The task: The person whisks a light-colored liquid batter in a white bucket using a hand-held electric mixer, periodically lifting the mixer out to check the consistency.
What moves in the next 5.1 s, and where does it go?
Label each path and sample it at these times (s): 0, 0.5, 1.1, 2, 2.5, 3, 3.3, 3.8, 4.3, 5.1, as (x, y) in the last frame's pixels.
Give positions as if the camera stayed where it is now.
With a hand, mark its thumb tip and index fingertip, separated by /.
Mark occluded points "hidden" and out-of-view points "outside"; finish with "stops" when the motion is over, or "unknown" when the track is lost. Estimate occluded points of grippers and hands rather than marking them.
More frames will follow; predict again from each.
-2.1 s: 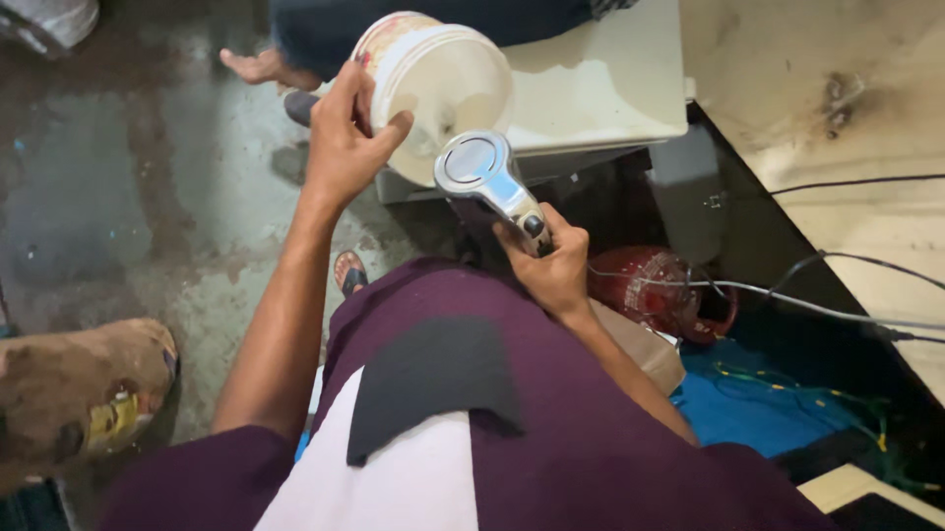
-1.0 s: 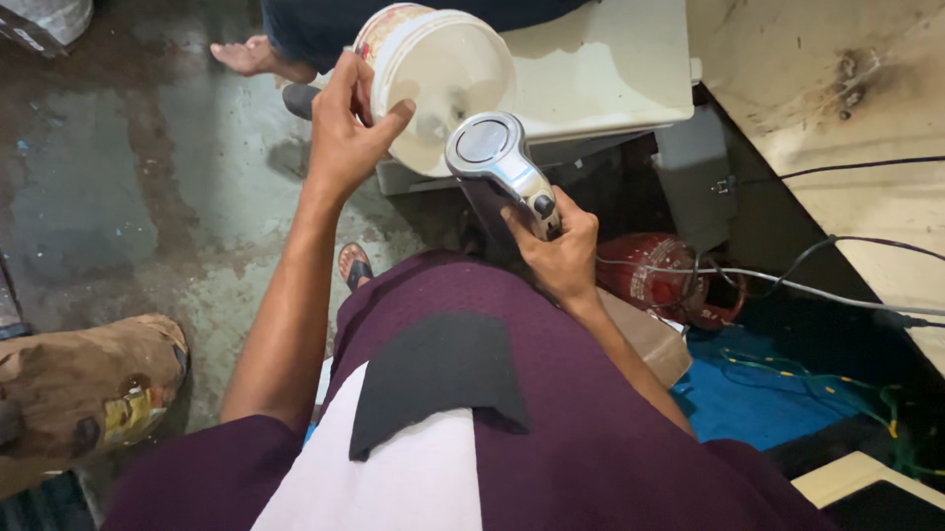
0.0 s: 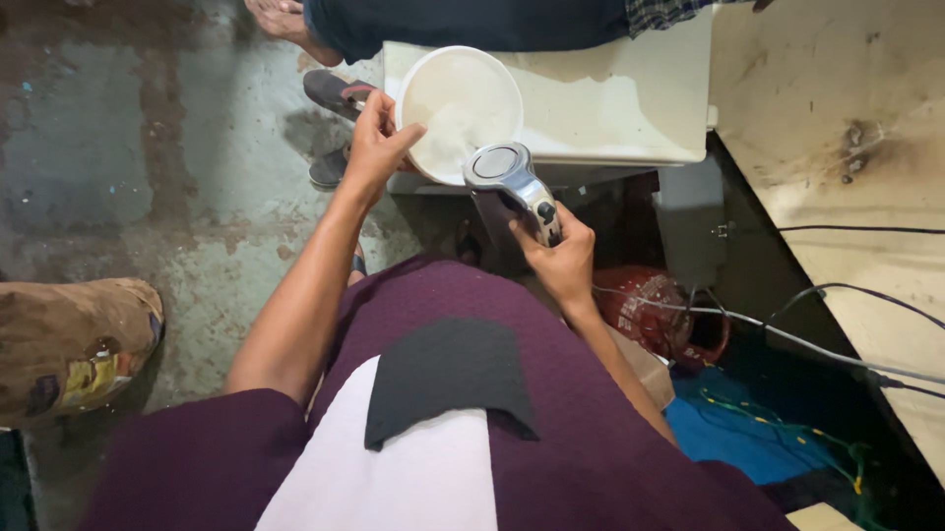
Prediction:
white plastic bucket: (459, 114) (471, 115) (465, 117) (460, 116) (464, 114) (465, 110) (462, 108) (464, 110) (478, 106) (474, 110)
left hand: (420, 128)/(401, 118) (442, 129)/(416, 113) (413, 125)/(401, 105) (413, 124)/(402, 97) (414, 121)/(406, 93) (415, 117)/(407, 84) (411, 112)/(409, 81) (415, 112)/(408, 85) (428, 111)/(421, 76) (426, 111)/(422, 76)

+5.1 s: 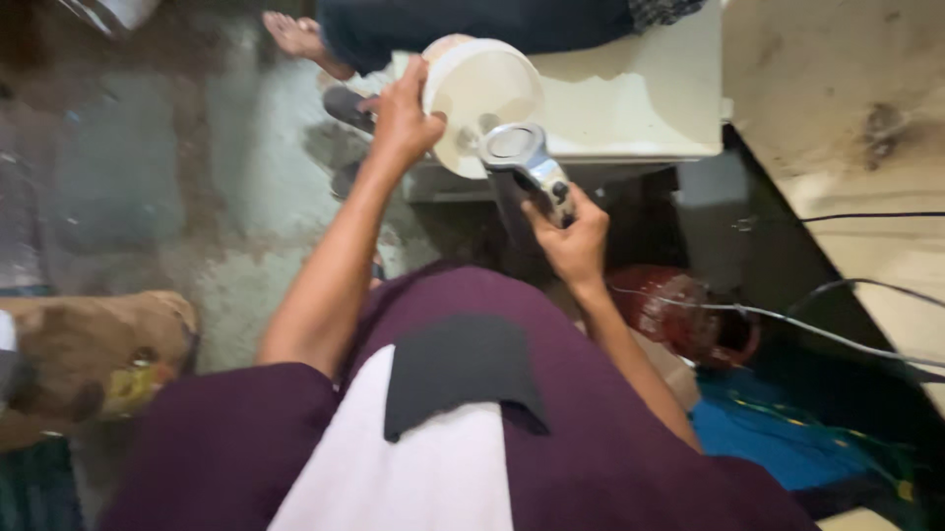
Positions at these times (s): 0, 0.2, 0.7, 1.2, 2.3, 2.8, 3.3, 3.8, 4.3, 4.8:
white plastic bucket: (481, 105) (494, 102) (474, 134) (474, 118) (489, 123) (488, 129) (476, 135) (471, 130) (462, 119) (462, 119)
silver electric hand mixer: (524, 176) (528, 169) (528, 173) (542, 135) (525, 111) (510, 112) (500, 120) (518, 111) (524, 96) (535, 96)
left hand: (435, 108)/(431, 74) (455, 109)/(435, 64) (463, 129)/(429, 128) (444, 104)/(432, 126) (437, 92)/(431, 120) (431, 95)/(427, 121) (427, 94)/(426, 124) (434, 88)/(429, 122) (374, 139)/(350, 133) (307, 209)/(284, 208)
right hand: (526, 201)/(544, 190) (532, 201)/(548, 191) (529, 203)/(540, 191) (548, 134)/(558, 99) (529, 107)/(541, 96) (512, 101)/(514, 98) (509, 104)/(513, 96) (525, 97)/(542, 80) (526, 84)/(531, 61) (534, 92)/(541, 81)

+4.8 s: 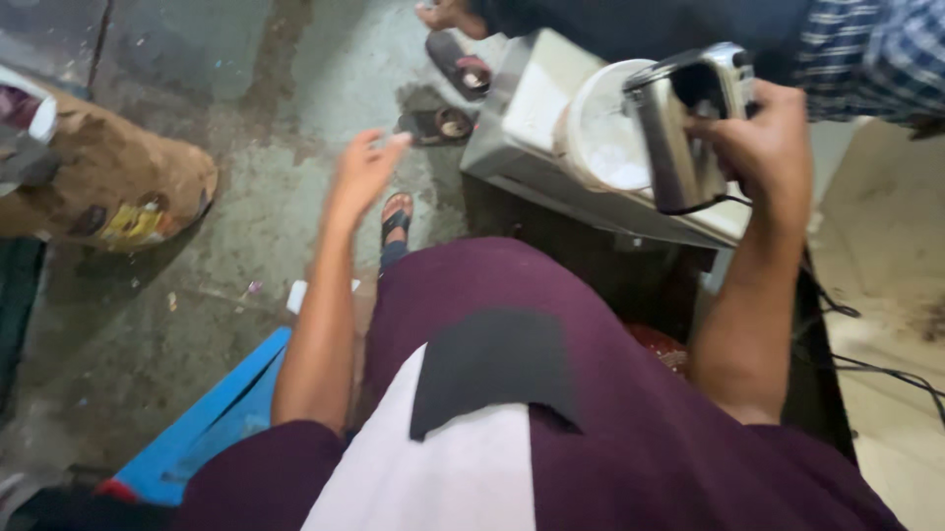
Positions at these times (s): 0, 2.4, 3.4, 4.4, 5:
white plastic bucket: (617, 128) (623, 136) (640, 121) (669, 122) (641, 147)
silver electric hand mixer: (688, 125) hidden (671, 176) (646, 204) (673, 204)
left hand: (403, 142)/(377, 131) (581, 79)/(560, 101) (571, 108)/(554, 88) (568, 125)/(556, 98) (567, 141)/(551, 119)

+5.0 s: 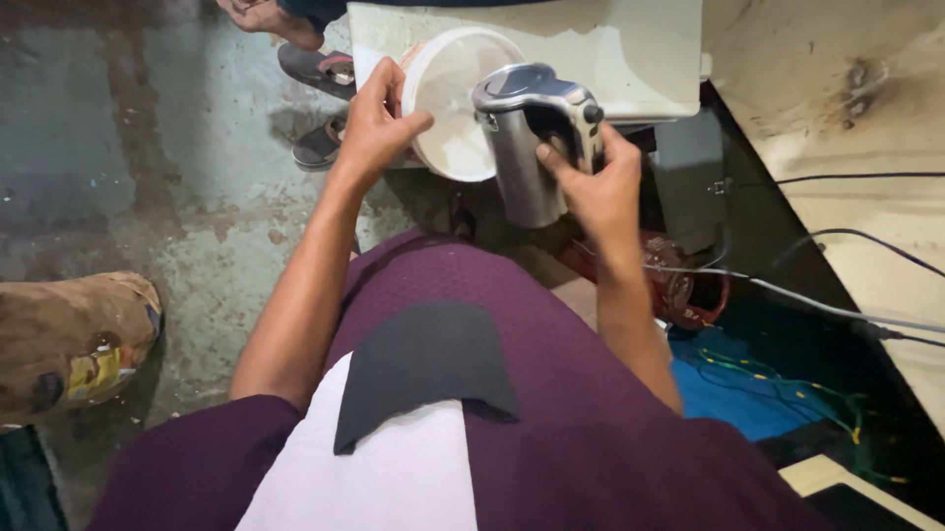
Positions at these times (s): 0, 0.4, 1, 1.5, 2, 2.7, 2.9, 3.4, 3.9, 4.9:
white plastic bucket: (464, 103) (459, 86) (464, 90) (470, 95) (464, 81) (463, 93) (457, 87) (460, 83) (459, 72) (448, 62)
silver electric hand mixer: (534, 140) (531, 146) (515, 151) (498, 116) (523, 131) (513, 151) (534, 118) (529, 141) (526, 134) (523, 135)
left hand: (425, 116)/(400, 101) (420, 105)/(399, 94) (423, 77)/(397, 81) (434, 76)/(409, 94) (423, 81)/(399, 75) (428, 110)/(404, 82) (426, 111)/(402, 84) (423, 104)/(402, 77) (416, 95)/(392, 71) (411, 89)/(380, 65)
right hand: (534, 149)/(551, 120) (532, 153)/(550, 129) (518, 168)/(534, 127) (514, 133)/(519, 90) (534, 149)/(542, 122) (527, 175)/(548, 134) (539, 142)/(559, 121) (533, 164)/(550, 132) (528, 167)/(551, 119) (520, 165)/(550, 104)

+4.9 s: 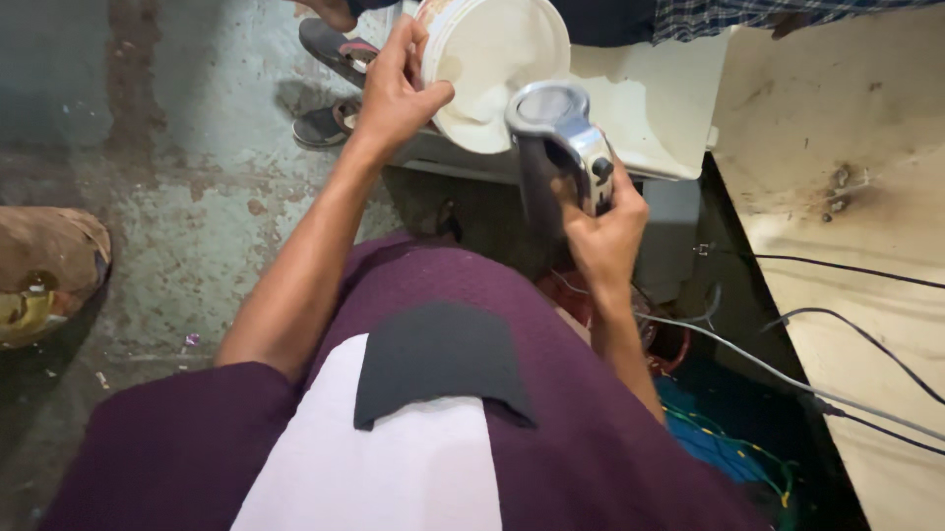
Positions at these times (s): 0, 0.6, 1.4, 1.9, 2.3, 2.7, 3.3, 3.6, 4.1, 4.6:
white plastic bucket: (492, 68) (497, 96) (495, 102) (495, 115) (496, 115) (495, 98) (501, 102) (503, 92) (497, 92) (493, 89)
silver electric hand mixer: (558, 153) (557, 176) (551, 181) (537, 184) (538, 177) (541, 179) (546, 158) (554, 159) (551, 177) (560, 160)
left hand: (450, 86)/(425, 55) (457, 106)/(438, 75) (451, 113)/(433, 81) (454, 125)/(440, 94) (453, 126)/(442, 96) (451, 110)/(437, 80) (456, 111)/(438, 82) (455, 105)/(435, 76) (453, 100)/(433, 73) (446, 101)/(429, 75)
right hand: (550, 181)/(590, 130) (608, 200)/(624, 136) (564, 210)/(604, 153) (531, 210)/(560, 170) (540, 196)/(565, 157) (546, 195)/(566, 165) (554, 183)/(584, 144) (562, 184)/(586, 155) (554, 192)/(572, 163) (559, 181)/(586, 147)

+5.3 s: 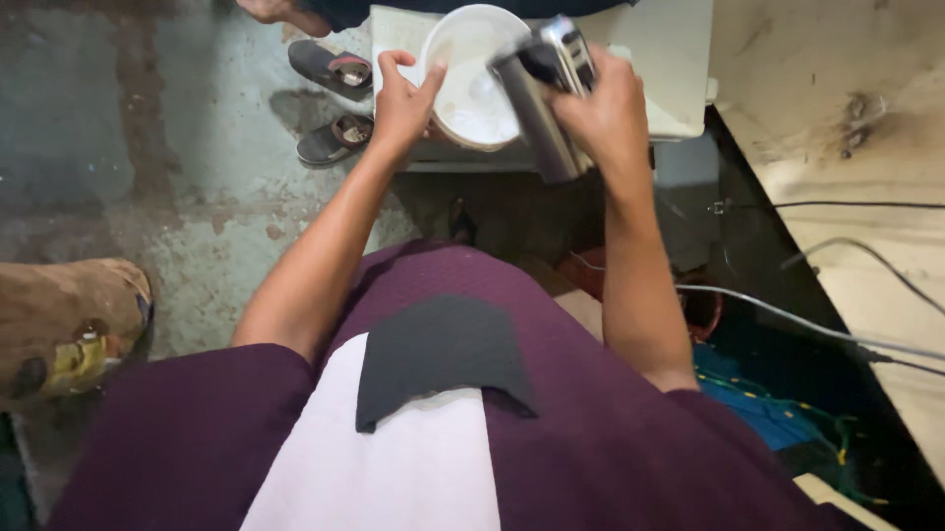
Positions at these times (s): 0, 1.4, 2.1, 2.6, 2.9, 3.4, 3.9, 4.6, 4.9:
white plastic bucket: (477, 78) (477, 67) (484, 63) (486, 59) (484, 63) (482, 57) (482, 64) stops
silver electric hand mixer: (546, 97) (536, 89) (532, 68) (534, 76) (550, 60) (551, 50) (547, 48) (534, 67) (541, 64)
left hand: (441, 66)/(410, 61) (439, 44)/(423, 35) (449, 48)/(430, 35) stops
right hand: (556, 90)/(562, 63) (543, 78)/(544, 48) (535, 52)/(540, 36) (533, 70)/(534, 44) (556, 52)/(560, 39) (559, 43)/(558, 16) (553, 33)/(555, 14) (537, 51)/(551, 13) (548, 41)/(568, 2)

